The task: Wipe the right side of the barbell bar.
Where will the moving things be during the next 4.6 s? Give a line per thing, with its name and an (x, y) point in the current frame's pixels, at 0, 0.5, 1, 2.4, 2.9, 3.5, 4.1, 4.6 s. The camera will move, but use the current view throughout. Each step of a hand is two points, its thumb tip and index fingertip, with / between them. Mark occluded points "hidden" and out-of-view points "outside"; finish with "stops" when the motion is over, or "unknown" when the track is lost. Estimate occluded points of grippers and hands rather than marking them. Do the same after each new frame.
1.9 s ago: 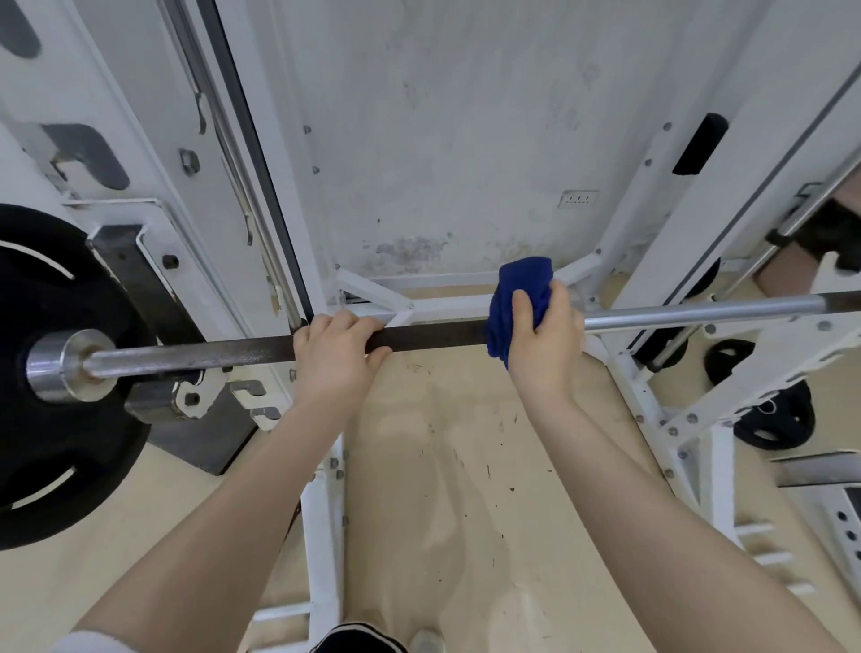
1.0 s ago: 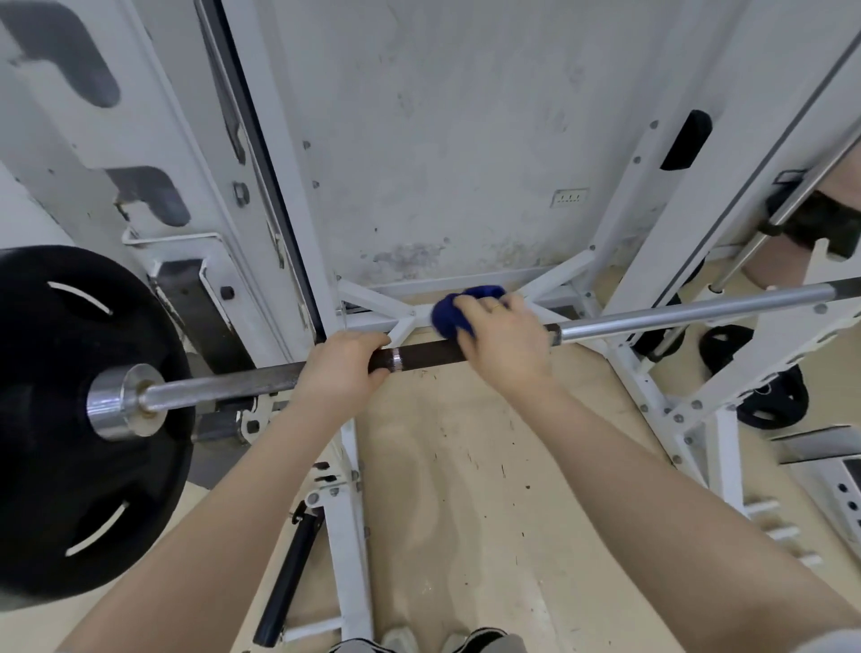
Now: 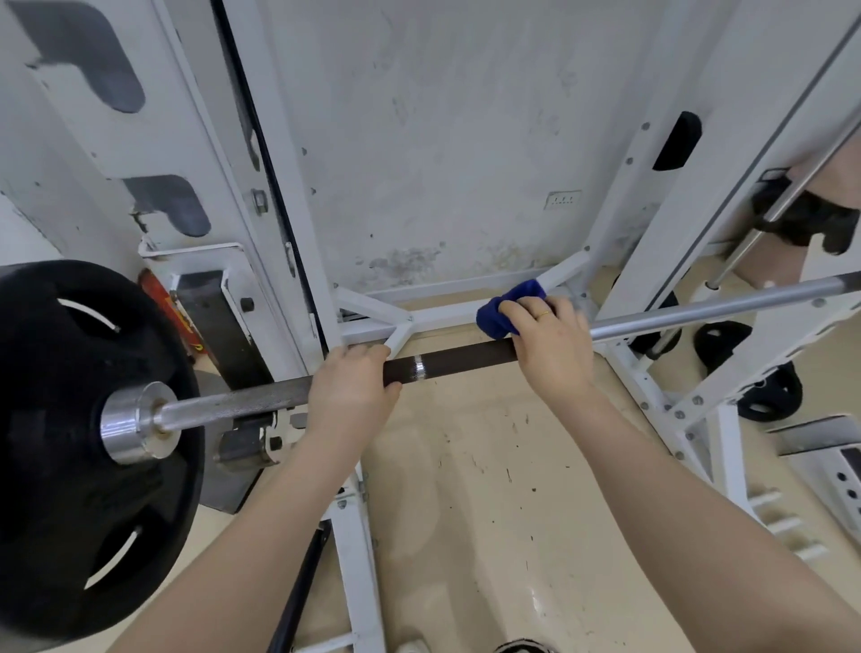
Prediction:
blue cleaning cloth: (515, 310) (617, 317) (671, 193) (671, 317) (750, 301) (812, 283) (795, 277) (593, 334)
left hand: (400, 370)/(389, 351) (540, 333)/(530, 300) (575, 327)/(568, 328) (569, 328)/(556, 333) (668, 305)/(656, 278) (696, 311)/(678, 299) (695, 315)/(678, 302) (572, 315)/(567, 288)
right hand: (524, 335)/(511, 310) (587, 311)/(586, 300) (700, 162)/(694, 149) (667, 297)/(662, 316) (743, 291)/(725, 295) (796, 277)/(783, 281) (767, 273)/(763, 290) (570, 304)/(568, 317)

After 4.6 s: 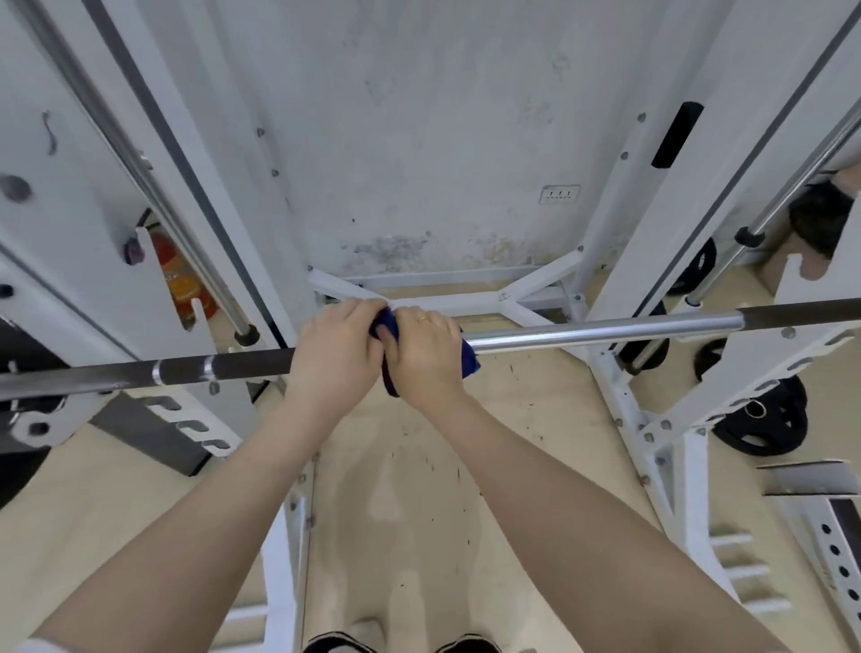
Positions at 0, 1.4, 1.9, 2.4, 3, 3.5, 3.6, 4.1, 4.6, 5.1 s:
blue cleaning cloth: (420, 350) (443, 364) (512, 364) (590, 356) (676, 347) (730, 339) (731, 338) (759, 299) (641, 310) (635, 325)
left hand: (367, 329)/(381, 299) (367, 347)/(374, 331) (471, 333)/(476, 309) (490, 350)/(498, 311) (599, 342)/(601, 289) (591, 364)/(606, 338) (583, 373)/(606, 342) (591, 340)/(607, 324) (592, 325)/(600, 315) (596, 314)/(608, 266)
right hand: (389, 316)/(401, 329) (451, 352)/(465, 351) (544, 350)/(550, 352) unknown

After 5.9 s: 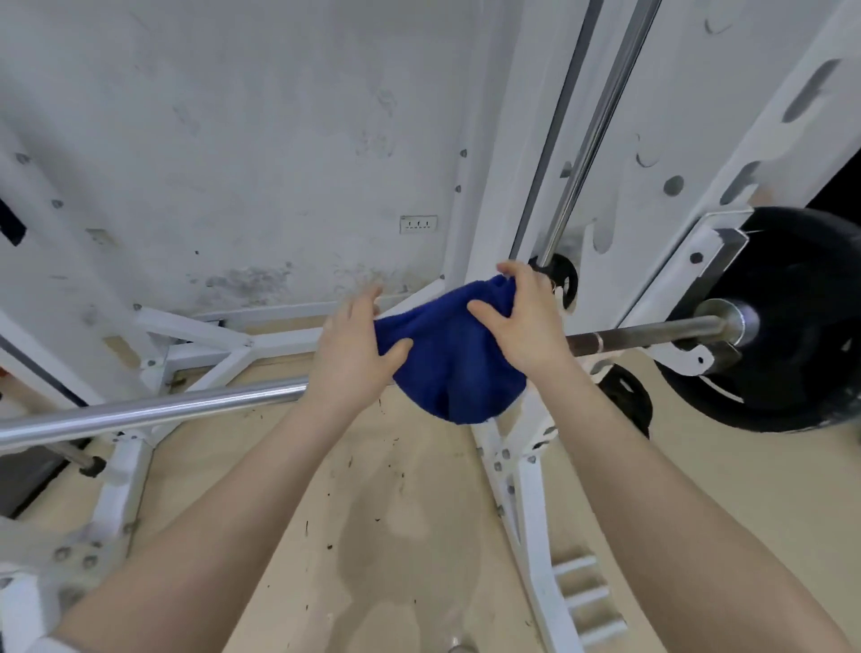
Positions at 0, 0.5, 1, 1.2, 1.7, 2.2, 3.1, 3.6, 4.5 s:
blue cleaning cloth: (455, 353) (480, 372) (561, 354) (595, 346) (643, 341) (640, 338) (532, 356) (588, 348) (651, 343)
left hand: (402, 339)/(383, 290) (397, 377)/(378, 347) (457, 369)/(453, 344) (491, 376)/(488, 356) (522, 353)/(507, 337) (506, 393)/(496, 369) (360, 337)/(375, 322) (426, 331)/(439, 314) (527, 371)/(532, 336)
right hand: (476, 299)/(487, 276) (468, 339)/(489, 362) (553, 333)/(566, 349) (548, 336)/(556, 353) (576, 331)/(568, 346) (588, 331)/(586, 323) (446, 345)/(459, 355) (548, 348)/(551, 342) (653, 305)/(657, 322)

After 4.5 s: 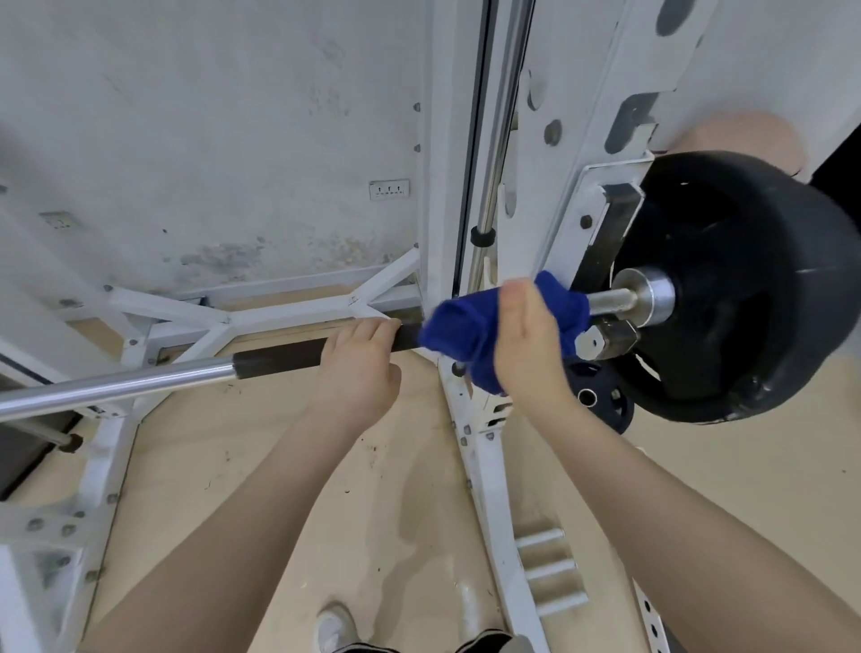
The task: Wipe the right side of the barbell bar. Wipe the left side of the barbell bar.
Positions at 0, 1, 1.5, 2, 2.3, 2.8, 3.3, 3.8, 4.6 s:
blue cleaning cloth: (498, 330) (342, 379) (276, 400) (515, 430) (697, 469) (833, 334) outside (794, 240) (781, 258)
left hand: (380, 361)/(396, 320) (372, 364)/(396, 310) (236, 362)/(266, 331) (492, 386)/(499, 367) (699, 413)/(702, 418) outside outside outside/(846, 201) (849, 291)/(818, 239)

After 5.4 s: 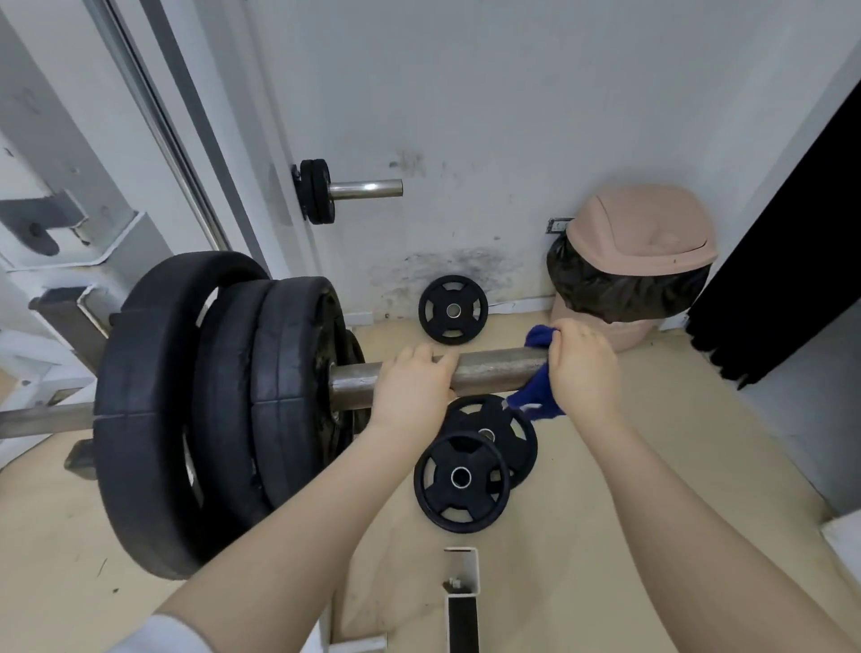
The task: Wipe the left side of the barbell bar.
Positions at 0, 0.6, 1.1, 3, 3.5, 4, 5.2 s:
blue cleaning cloth: (545, 374) (519, 405) (442, 417) (446, 421) (429, 431) (389, 439) (488, 379)
left hand: (454, 382)/(454, 344) (454, 375)/(456, 338) (372, 369)/(377, 337) (388, 384)/(402, 338) (385, 394)/(396, 352) (326, 441)/(301, 346) (333, 446)/(305, 339)
right hand: (559, 342)/(556, 337) (509, 335)/(509, 339) (413, 343)/(423, 348) (478, 402)/(466, 391) (481, 400)/(466, 391) (425, 414)/(413, 399) (473, 390)/(479, 368)

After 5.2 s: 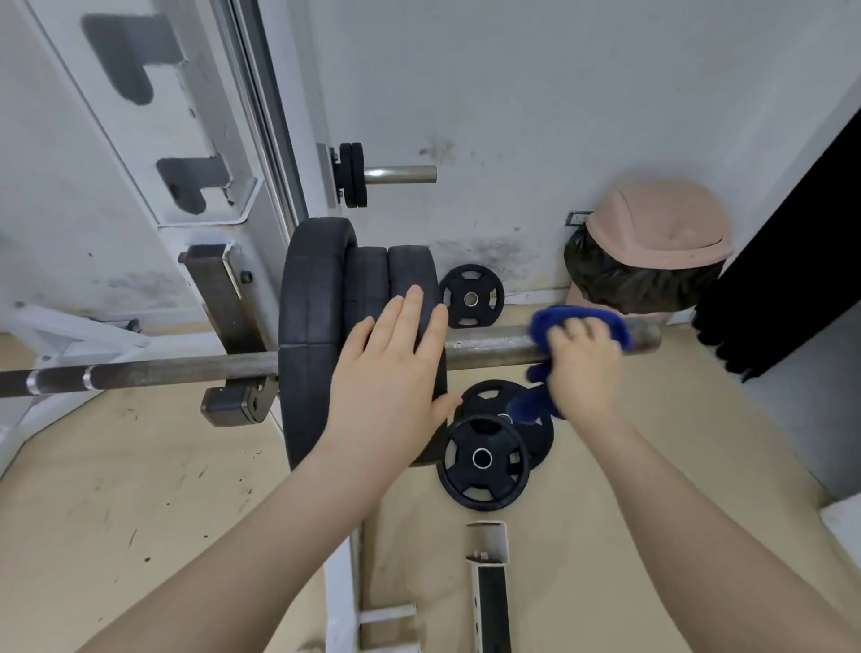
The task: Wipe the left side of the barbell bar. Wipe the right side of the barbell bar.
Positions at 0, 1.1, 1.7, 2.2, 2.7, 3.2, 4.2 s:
blue cleaning cloth: (568, 347) (525, 427) outside outside outside outside outside
left hand: (464, 392)/(441, 296) (465, 335)/(438, 260) outside outside outside outside outside
right hand: (555, 357)/(557, 338) (546, 383)/(522, 383) outside outside outside outside outside

